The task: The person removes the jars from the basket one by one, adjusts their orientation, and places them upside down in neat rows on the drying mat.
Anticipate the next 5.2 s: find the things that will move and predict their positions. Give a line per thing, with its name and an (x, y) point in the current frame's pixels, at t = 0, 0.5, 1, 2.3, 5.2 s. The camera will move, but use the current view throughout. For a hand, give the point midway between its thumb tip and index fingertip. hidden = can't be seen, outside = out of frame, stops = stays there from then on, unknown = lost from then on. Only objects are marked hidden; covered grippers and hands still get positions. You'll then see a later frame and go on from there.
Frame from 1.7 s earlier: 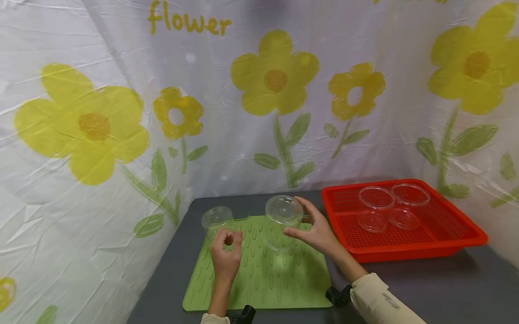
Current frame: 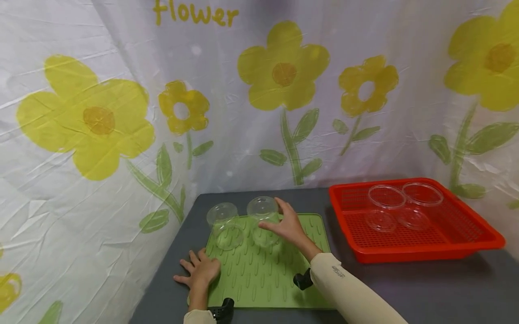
right hand: (262, 209) (260, 210) (264, 205) (358, 174) (426, 187)

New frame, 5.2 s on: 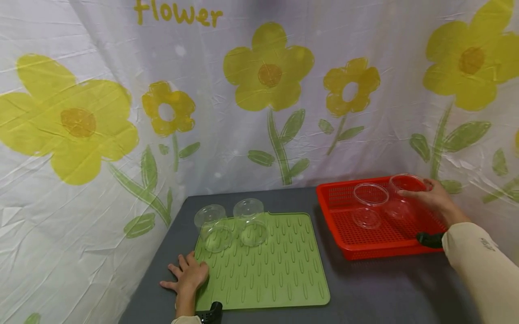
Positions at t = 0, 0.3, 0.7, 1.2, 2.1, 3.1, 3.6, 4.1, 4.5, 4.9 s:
clear plastic jar: (403, 197) (405, 190) (405, 178) (400, 167) (354, 164) (328, 175) (317, 186) (311, 192) (305, 199) (297, 206)
right hand: (408, 184) (410, 176) (409, 166) (401, 156) (359, 152) (331, 164) (319, 174) (312, 183) (304, 191) (296, 200)

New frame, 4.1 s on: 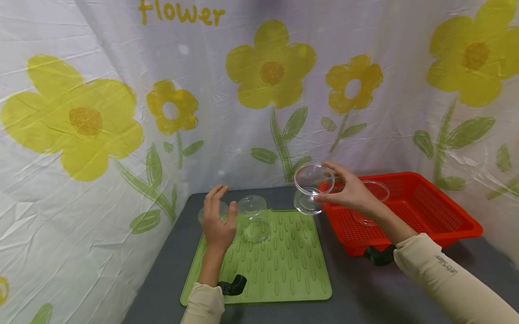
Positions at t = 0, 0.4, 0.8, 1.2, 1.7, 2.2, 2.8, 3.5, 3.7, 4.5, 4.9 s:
clear plastic jar: (312, 188) (306, 195) (298, 202) (297, 204) (297, 205) (292, 206) (293, 206) (295, 212) (298, 216) (301, 224) (297, 221)
left hand: (227, 195) (269, 200) (285, 207) (285, 205) (286, 206) (275, 205) (272, 206) (269, 207) (270, 206) (285, 217) (281, 216)
right hand: (313, 180) (306, 188) (297, 197) (295, 199) (296, 201) (298, 202) (295, 206) (298, 212) (298, 217) (297, 225) (296, 222)

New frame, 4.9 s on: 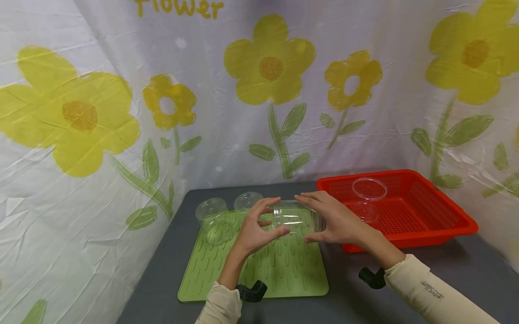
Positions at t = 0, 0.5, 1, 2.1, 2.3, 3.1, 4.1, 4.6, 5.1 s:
clear plastic jar: (295, 219) (289, 211) (287, 206) (291, 207) (292, 208) (296, 208) (291, 212) (289, 213) (291, 207)
left hand: (279, 213) (267, 210) (263, 206) (269, 206) (277, 210) (285, 213) (277, 210) (276, 211) (244, 211)
right hand: (294, 220) (302, 204) (302, 203) (303, 201) (301, 203) (296, 208) (293, 201) (291, 203) (292, 197)

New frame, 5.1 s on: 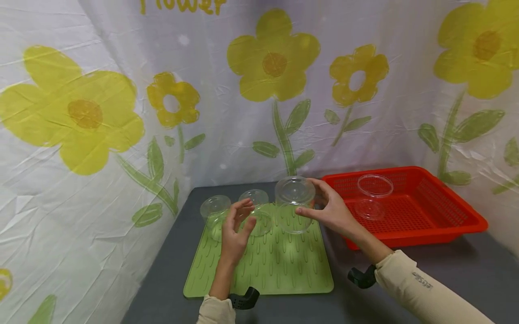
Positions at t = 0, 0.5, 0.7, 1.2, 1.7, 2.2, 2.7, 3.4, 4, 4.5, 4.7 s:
left hand: (248, 208) (193, 224) (184, 229) (196, 249) stops
right hand: (296, 195) (294, 199) (292, 199) (291, 200) (292, 201) (291, 200) (302, 187) (328, 176) (358, 166) (378, 166) (380, 168)

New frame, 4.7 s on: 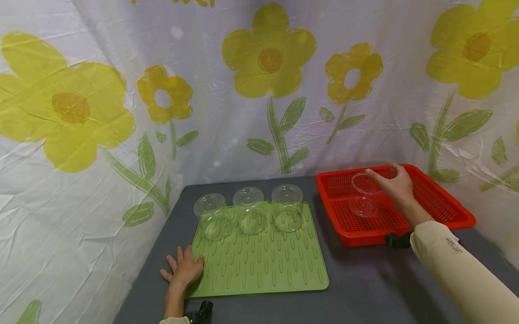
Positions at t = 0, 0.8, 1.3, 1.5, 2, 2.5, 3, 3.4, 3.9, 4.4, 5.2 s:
clear plastic jar: (366, 195) (366, 195) (366, 195) (366, 195) (366, 195) (370, 192) (370, 191) (367, 186) (361, 181) (353, 178) (335, 179)
right hand: (375, 166) (369, 178) (368, 183) (367, 184) (367, 183) (371, 180) (370, 178) (367, 174) (364, 169) (358, 166) (339, 167)

